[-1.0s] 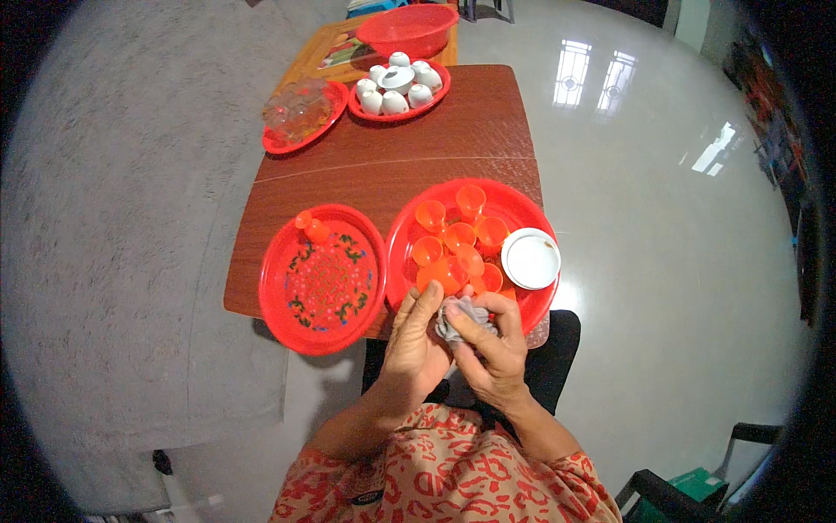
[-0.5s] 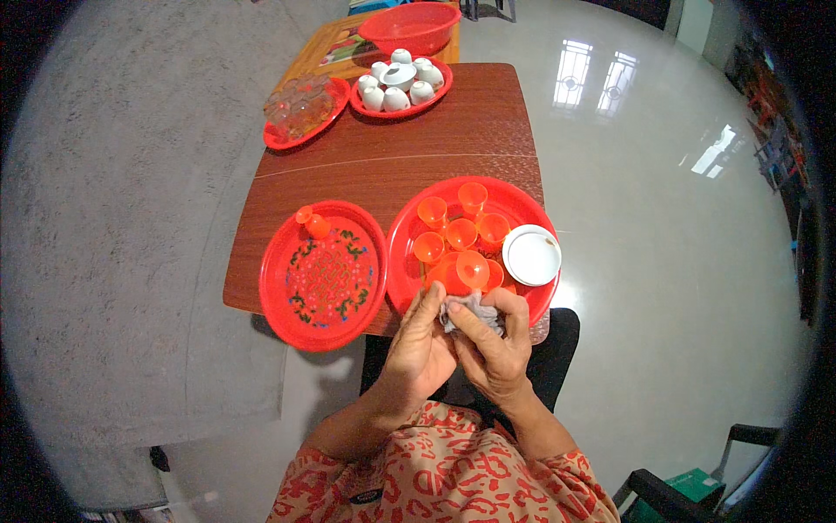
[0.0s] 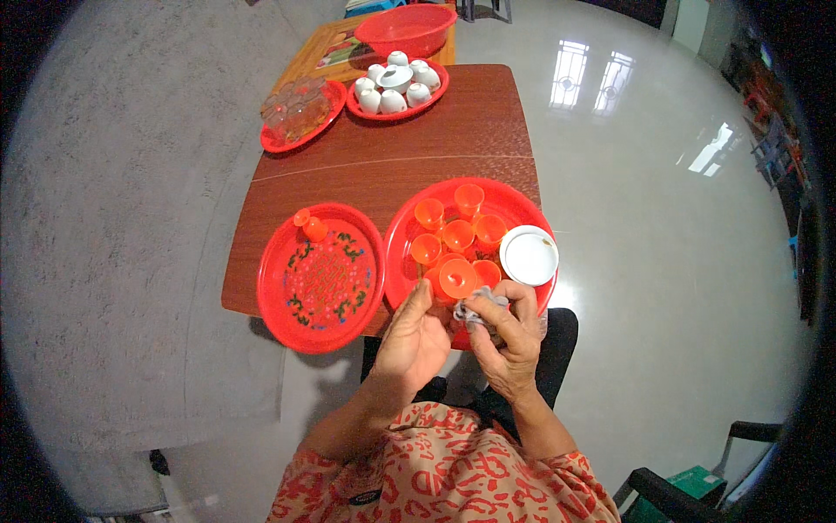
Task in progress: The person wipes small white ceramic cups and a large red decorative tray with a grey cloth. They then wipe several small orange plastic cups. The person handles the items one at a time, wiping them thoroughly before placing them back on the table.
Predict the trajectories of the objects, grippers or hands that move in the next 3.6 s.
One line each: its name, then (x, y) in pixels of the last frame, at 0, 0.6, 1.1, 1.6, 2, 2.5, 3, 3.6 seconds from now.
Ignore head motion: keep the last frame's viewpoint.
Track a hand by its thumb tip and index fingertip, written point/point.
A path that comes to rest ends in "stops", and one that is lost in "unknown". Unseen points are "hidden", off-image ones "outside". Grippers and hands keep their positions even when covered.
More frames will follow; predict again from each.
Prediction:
grey cloth: (481, 310) (491, 308) (484, 311) (480, 307) (484, 281) (474, 319) (479, 320) (442, 344)
small orange plastic stemmed cup: (452, 281) (452, 297) (450, 288) (447, 289) (449, 300) (447, 288) (455, 290) (419, 287)
left hand: (421, 279)/(450, 263) (425, 283)/(451, 271) (452, 308)/(446, 260) (445, 308)/(439, 271) (444, 320)/(442, 287) (430, 305)/(424, 280) (427, 307)/(449, 281) (414, 311)/(390, 281)
right hand: (476, 325)/(474, 298) (474, 331)/(474, 301) (467, 334)/(464, 310) (474, 329)/(468, 304) (480, 309)/(469, 281) (469, 337)/(464, 317) (470, 334)/(468, 320) (441, 353)/(440, 288)

